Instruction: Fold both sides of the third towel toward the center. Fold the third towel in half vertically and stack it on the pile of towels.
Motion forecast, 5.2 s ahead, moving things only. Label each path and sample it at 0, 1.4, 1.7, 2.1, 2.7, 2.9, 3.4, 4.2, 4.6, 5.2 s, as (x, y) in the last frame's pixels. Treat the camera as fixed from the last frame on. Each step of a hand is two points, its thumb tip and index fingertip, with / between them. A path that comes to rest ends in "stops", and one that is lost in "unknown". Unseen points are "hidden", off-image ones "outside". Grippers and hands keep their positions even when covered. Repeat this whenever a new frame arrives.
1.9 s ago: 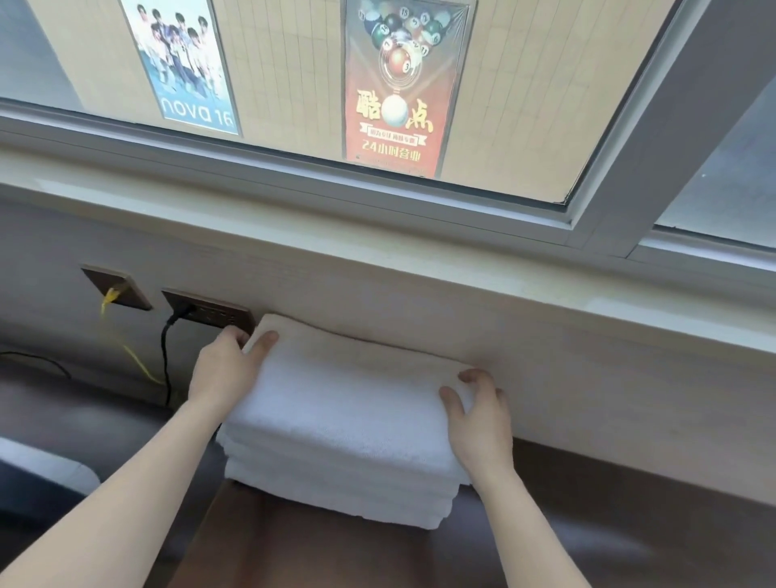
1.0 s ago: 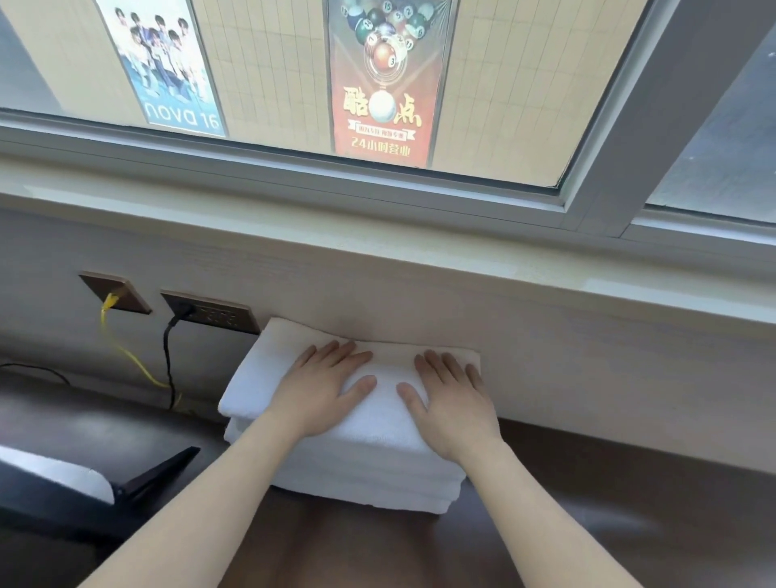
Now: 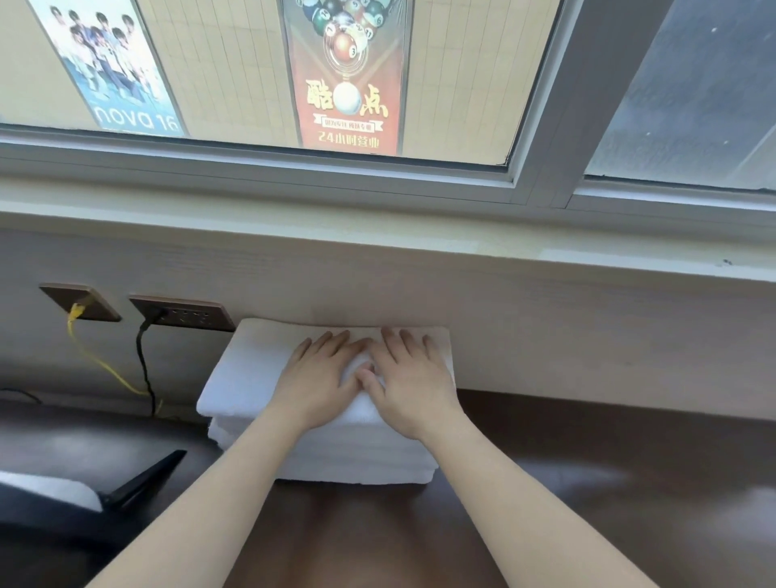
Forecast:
folded white towel: hidden outside outside outside outside outside outside outside outside (642, 501)
left hand: (365, 366)/(362, 336) outside outside outside outside outside outside outside outside (713, 526)/(651, 519)
right hand: (364, 368)/(374, 338) outside outside outside outside outside outside outside outside outside/(722, 438)

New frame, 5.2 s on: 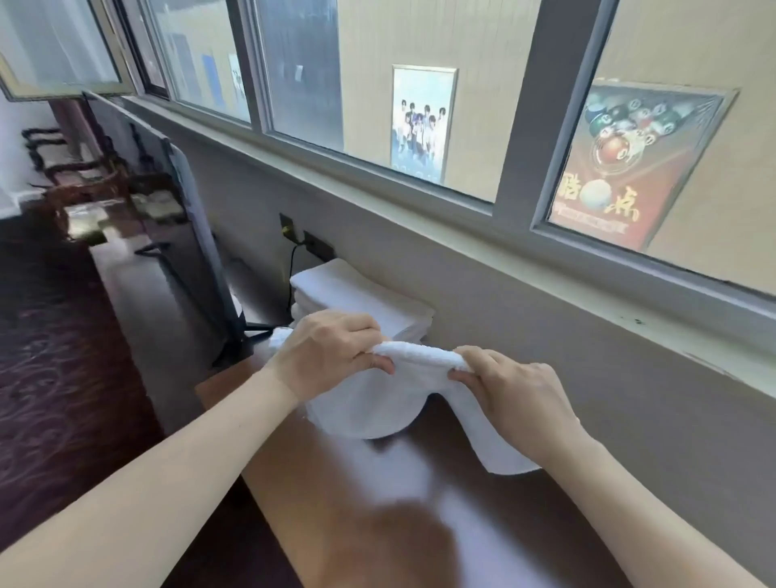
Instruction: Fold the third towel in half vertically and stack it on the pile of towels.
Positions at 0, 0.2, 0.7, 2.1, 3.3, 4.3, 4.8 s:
folded white towel: (410, 382) (396, 310) (376, 238) (366, 297) (355, 295) (360, 299) (364, 301)
left hand: (393, 353)/(376, 344) (378, 276)/(367, 271) (351, 203)/(351, 198) (306, 288)/(321, 268) (328, 246)/(330, 259) (315, 228)/(321, 254) (330, 225)/(334, 247)
right hand: (460, 361)/(467, 362) (429, 275)/(440, 282) (378, 202)/(401, 216) (355, 329)/(370, 294) (341, 271)/(368, 274) (352, 282)/(371, 280) (353, 269)/(373, 275)

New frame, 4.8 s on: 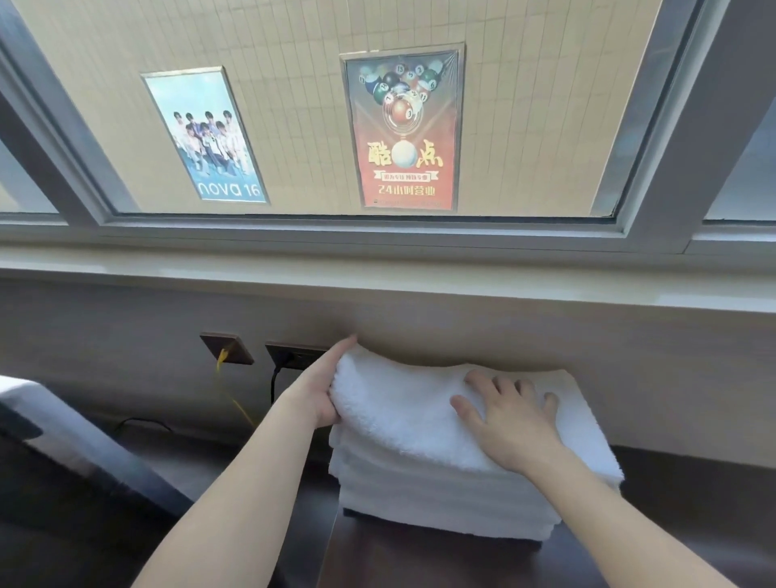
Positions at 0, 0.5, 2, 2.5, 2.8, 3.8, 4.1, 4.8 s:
folded white towel: (467, 416) (452, 405) (442, 409) (442, 412) (444, 411) (458, 412) (463, 410) (450, 413)
left hand: (368, 338)/(378, 363) (363, 357)/(356, 347) (368, 361)/(344, 333) (501, 414)/(498, 386) (532, 413)/(525, 380) (573, 414)/(551, 374) (562, 409)/(550, 371) (375, 351)/(342, 369)
right hand: (460, 391)/(467, 375) (413, 384)/(424, 342) (514, 383)/(527, 365) (541, 381)/(545, 370) (542, 393)/(561, 375) (576, 389)/(546, 390) (563, 381)/(549, 367) (577, 374)/(543, 374)

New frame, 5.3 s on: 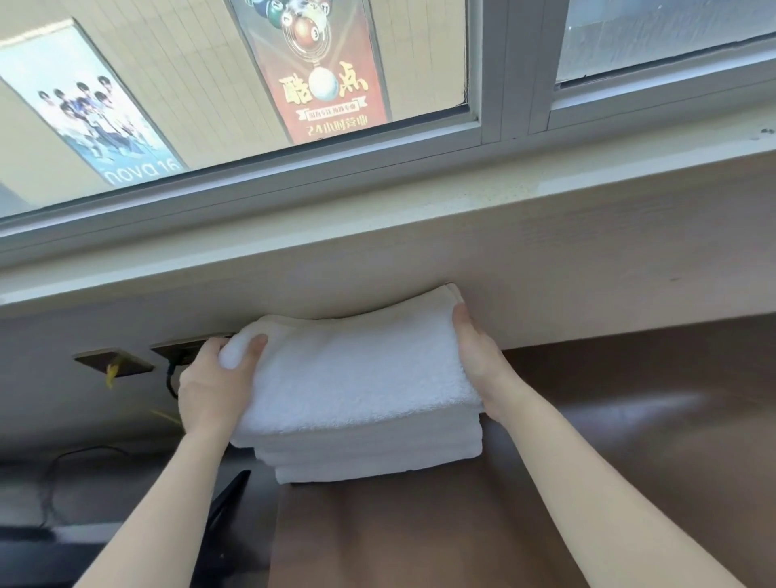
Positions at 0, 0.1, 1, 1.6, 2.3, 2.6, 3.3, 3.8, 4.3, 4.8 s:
folded white towel: (354, 369) (351, 369) (334, 375) (337, 374) (351, 372) (344, 372) (346, 369) (342, 368) (355, 370) (328, 377)
left hand: (258, 333)/(241, 352) (253, 333)/(236, 351) (394, 320)/(389, 314) (371, 332)/(366, 321) (256, 345)/(255, 339) (254, 345)/(252, 338) (245, 343)/(245, 331) (243, 344)/(241, 334) (263, 343)/(260, 332) (343, 348)/(347, 326)
right hand: (457, 301)/(443, 303) (454, 300)/(441, 301) (459, 308)/(456, 309) (453, 297)/(449, 295) (421, 309)/(446, 293) (416, 312)/(447, 293) (363, 342)/(395, 309) (360, 340)/(391, 310) (389, 335)/(411, 308) (428, 322)/(452, 284)

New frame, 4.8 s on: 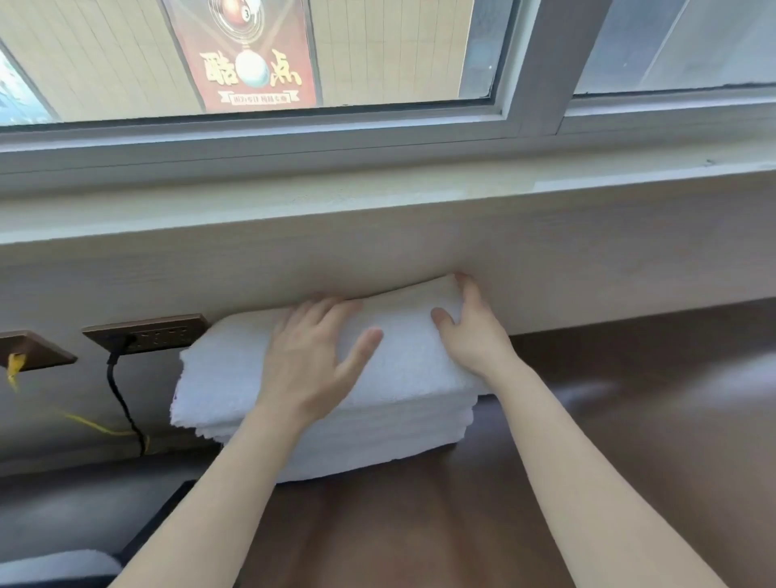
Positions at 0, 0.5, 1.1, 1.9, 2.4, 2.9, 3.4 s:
left hand: (372, 325)/(358, 306) (488, 406)/(451, 307) (477, 397)/(455, 302) (471, 412)/(452, 304) (367, 351)/(349, 313) (334, 361)/(323, 323) (287, 374)/(260, 340)
right hand: (437, 305)/(456, 271) (462, 308)/(440, 314) (473, 352)/(451, 344) (469, 289)/(458, 285) (383, 339)/(373, 307) (384, 352)/(389, 309) (401, 346)/(410, 304)

